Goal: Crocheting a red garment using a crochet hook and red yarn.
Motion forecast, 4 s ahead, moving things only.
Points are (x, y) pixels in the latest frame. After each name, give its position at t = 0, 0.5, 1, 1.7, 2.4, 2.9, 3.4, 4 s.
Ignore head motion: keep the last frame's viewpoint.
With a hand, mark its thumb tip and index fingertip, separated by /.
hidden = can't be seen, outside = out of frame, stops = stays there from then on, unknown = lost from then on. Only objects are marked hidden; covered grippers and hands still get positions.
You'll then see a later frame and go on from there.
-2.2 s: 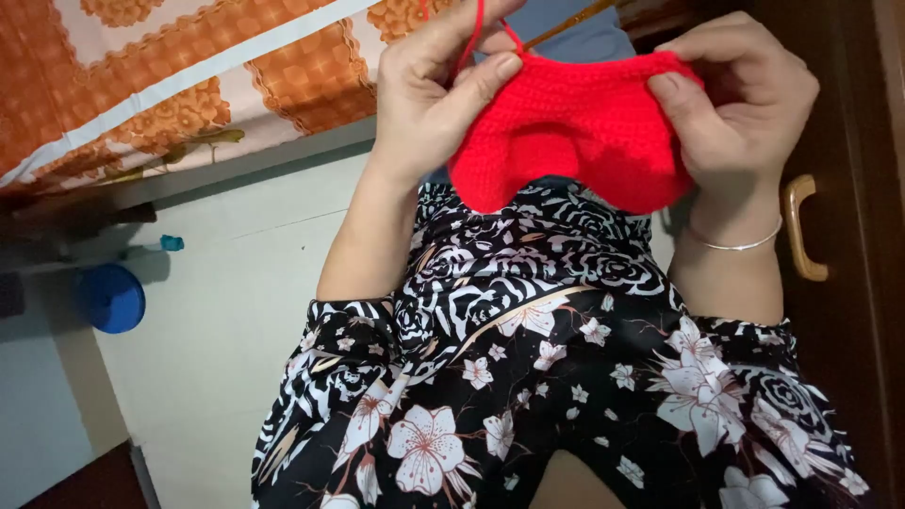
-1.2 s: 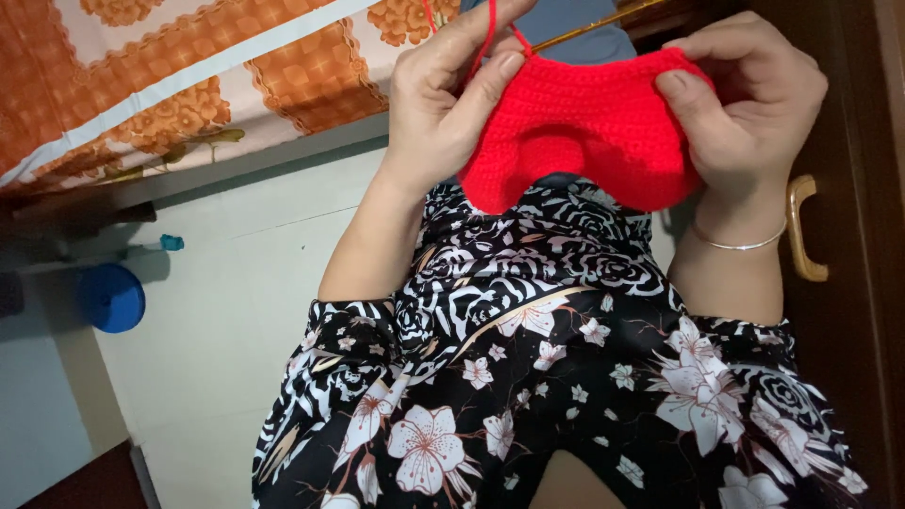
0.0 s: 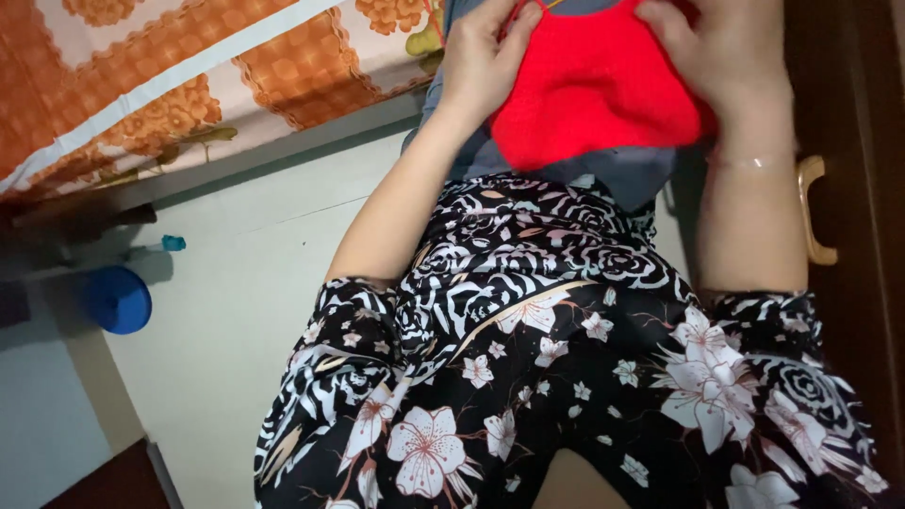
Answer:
red crocheted garment with its yarn: (594, 85) (572, 103) (579, 104) (597, 116) (577, 103) (573, 104) (595, 107) (586, 108)
gold crochet hook: (554, 3) hidden hidden (571, 17) hidden hidden hidden (553, 18)
left hand: (531, 12)/(534, 17) (546, 15)/(550, 20) (542, 10)/(536, 27) (549, 29)/(559, 12) (537, 14)/(540, 28) (527, 6)/(517, 15) (532, 20)/(533, 34) (535, 17)/(534, 31)

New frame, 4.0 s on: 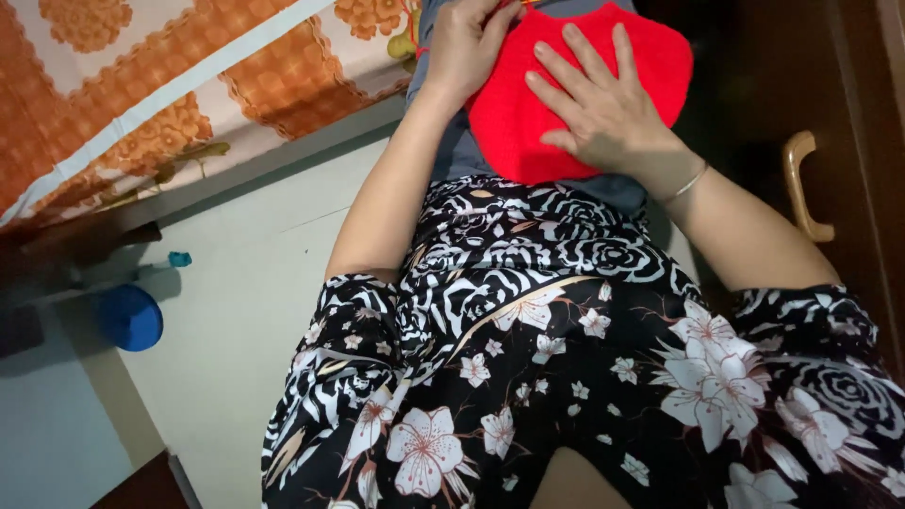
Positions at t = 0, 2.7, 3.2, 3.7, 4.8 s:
red crocheted garment with its yarn: (573, 92) (574, 91) (569, 86) (561, 95) (545, 141)
gold crochet hook: (532, 3) hidden hidden (696, 14) (688, 44)
left hand: (513, 4)/(514, 18) (516, 7)/(511, 28) outside/(495, 23) (560, 7)/outside (469, 84)/(519, 59)

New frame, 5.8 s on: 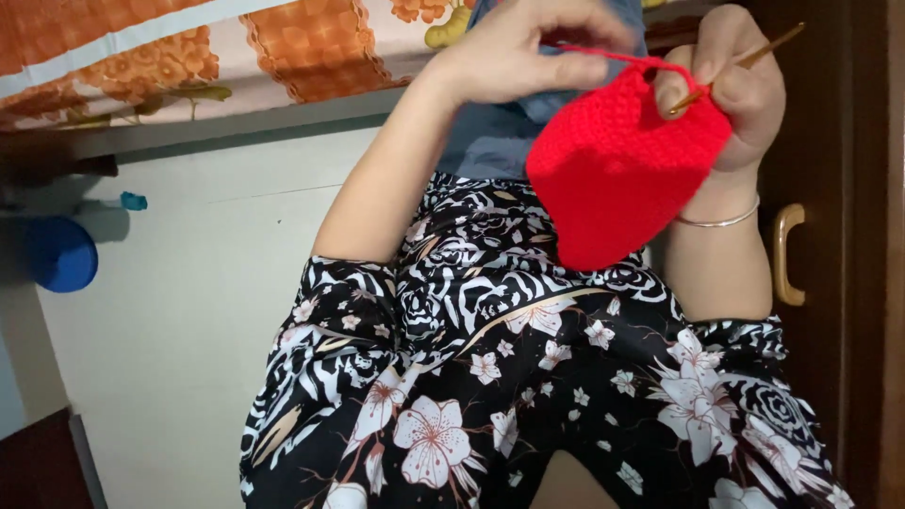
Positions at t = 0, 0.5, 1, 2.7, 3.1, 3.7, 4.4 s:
red crocheted garment with its yarn: (622, 167) (610, 125) (576, 126) (581, 154) (625, 131) (612, 130) (605, 153)
gold crochet hook: (735, 66) (776, 37) (730, 58) (719, 62) (733, 67) (704, 71) (705, 87)
left hand: (604, 75)/(634, 37) (566, 62)/(561, 40) (533, 132)/(534, 65) (491, 4)/(556, 26) (519, 14)/(500, 40) (507, 24)/(530, 15) (572, 65)/(549, 111)
right hand: (707, 80)/(700, 82) (718, 44)/(710, 45) (672, 54)/(670, 52) (674, 73)/(667, 73) (678, 80)/(672, 75) (640, 79)/(643, 73) (649, 99)/(643, 96)

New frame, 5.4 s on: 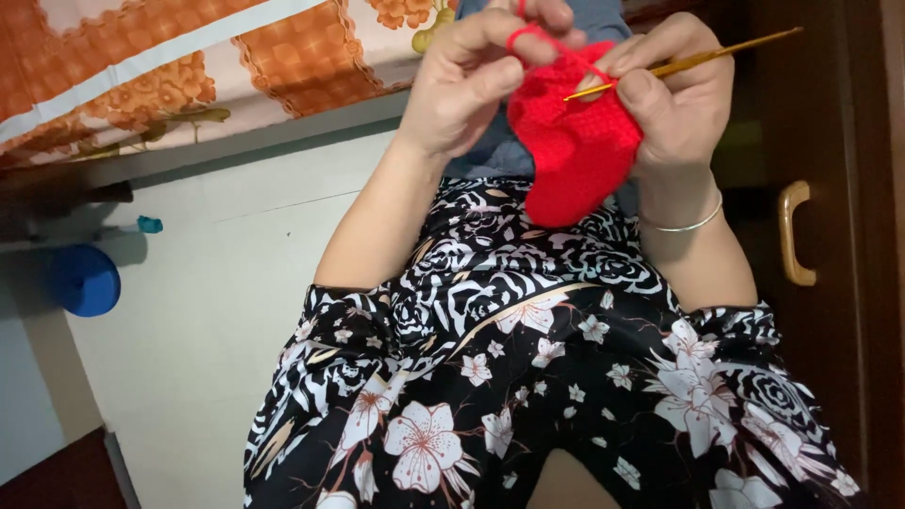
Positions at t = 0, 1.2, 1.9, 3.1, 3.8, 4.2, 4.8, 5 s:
red crocheted garment with its yarn: (577, 139) (601, 135) (619, 150) (583, 158) (585, 155) (576, 160) (549, 159) (545, 158)
gold crochet hook: (683, 64) (716, 61) (688, 67) (646, 89) (670, 77) (691, 67) (711, 50) (717, 48)
left hand: (524, 71)/(550, 50) (521, 46)/(543, 14) unknown
right hand: (626, 77)/(622, 67) (665, 69)/(662, 62) (598, 87)/(604, 84) (571, 123)/(574, 116) (596, 100)/(600, 95) (627, 79)/(624, 78) (642, 75)/(633, 66) (648, 73)/(639, 67)

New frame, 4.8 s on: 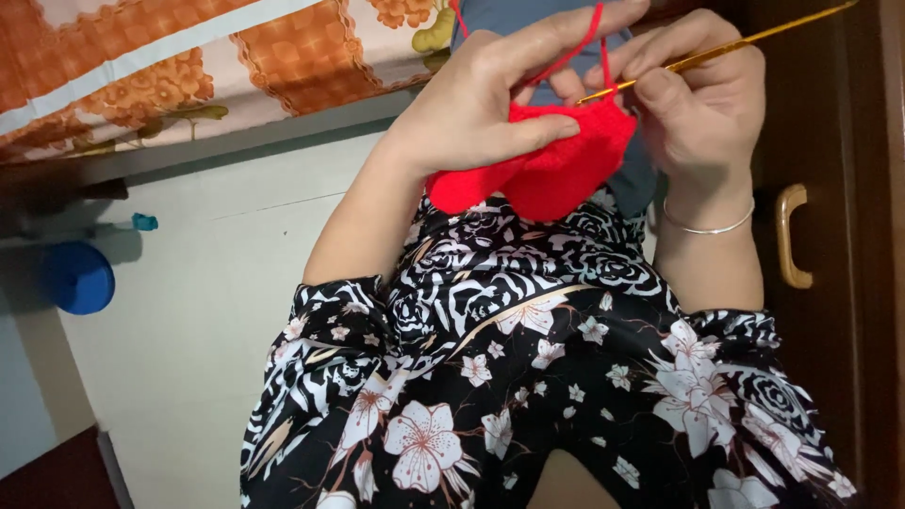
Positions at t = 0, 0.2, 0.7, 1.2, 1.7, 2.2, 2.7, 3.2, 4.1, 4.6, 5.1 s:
red crocheted garment with its yarn: (552, 160) (548, 160) (541, 155) (535, 156) (533, 155) (531, 158) (531, 156) (558, 144) (570, 152) (570, 154) (550, 159)
gold crochet hook: (715, 52) (721, 51) (726, 52) (728, 60) (725, 55) (737, 71) (735, 77) (723, 73) (742, 73) (734, 79) (737, 66)
left hand: (581, 116)/(622, 12) (577, 117)/(622, 15) (575, 105)/(620, 8) (571, 105)/(618, 9) (566, 101)/(620, 7) (563, 105)/(620, 5) (558, 96)/(610, 4) (573, 92)/(576, 1) (546, 142)/(533, 136) (548, 148)/(591, 80) (591, 115)/(621, 30)
right hand: (646, 77)/(637, 68) (652, 75)/(642, 69) (654, 78)/(646, 71) (652, 87)/(645, 77) (654, 80)/(645, 72) (646, 87)/(652, 82) (644, 91)/(637, 89) (637, 84)/(629, 80) (655, 91)/(650, 86) (645, 92)/(637, 83) (664, 71)/(664, 66)

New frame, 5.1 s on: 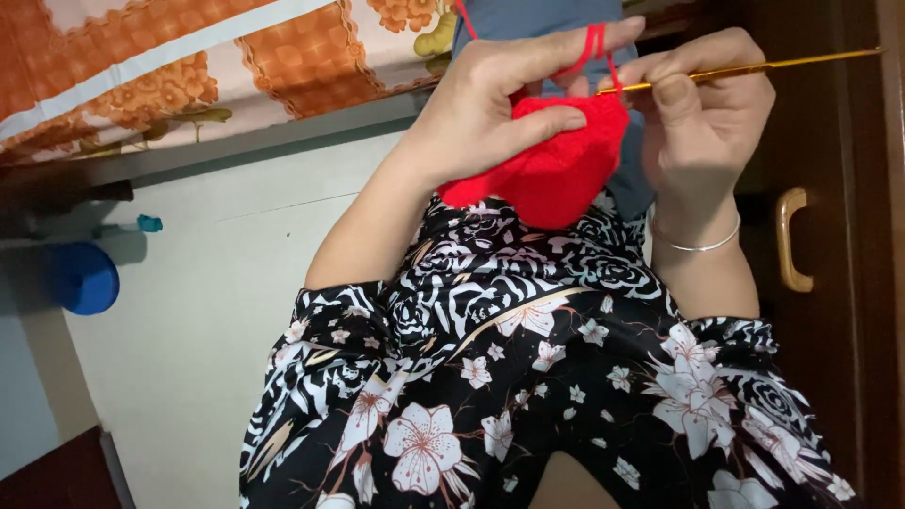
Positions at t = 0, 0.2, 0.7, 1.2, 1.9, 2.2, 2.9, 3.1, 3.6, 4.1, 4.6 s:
red crocheted garment with its yarn: (552, 161) (581, 144) (539, 148) (530, 163) (529, 166) (531, 166) (535, 166) (542, 158) (563, 154) (564, 154) (569, 149)
gold crochet hook: (738, 69) (742, 69) (702, 83) (686, 75) (705, 76) (702, 88) (698, 111) (688, 116) (702, 114) (713, 115) (716, 116)
left hand: (593, 118)/(623, 34) (554, 118)/(613, 18) (533, 86)/(611, 42) (558, 113)/(613, 42) (556, 115)/(606, 39) (554, 113)/(612, 29) (552, 114)/(615, 32) (579, 103)/(603, 18) (586, 98)/(593, 11) (587, 97)/(594, 11) (593, 93)/(587, 6)
right hand: (665, 75)/(665, 69) (668, 69)/(666, 63) (642, 93)/(636, 82) (638, 87)/(627, 85) (640, 95)/(631, 87) (633, 99)/(620, 89) (627, 111)/(613, 95) (618, 106)/(616, 90) (639, 81)/(644, 86) (652, 83)/(648, 79) (652, 77)/(648, 77)

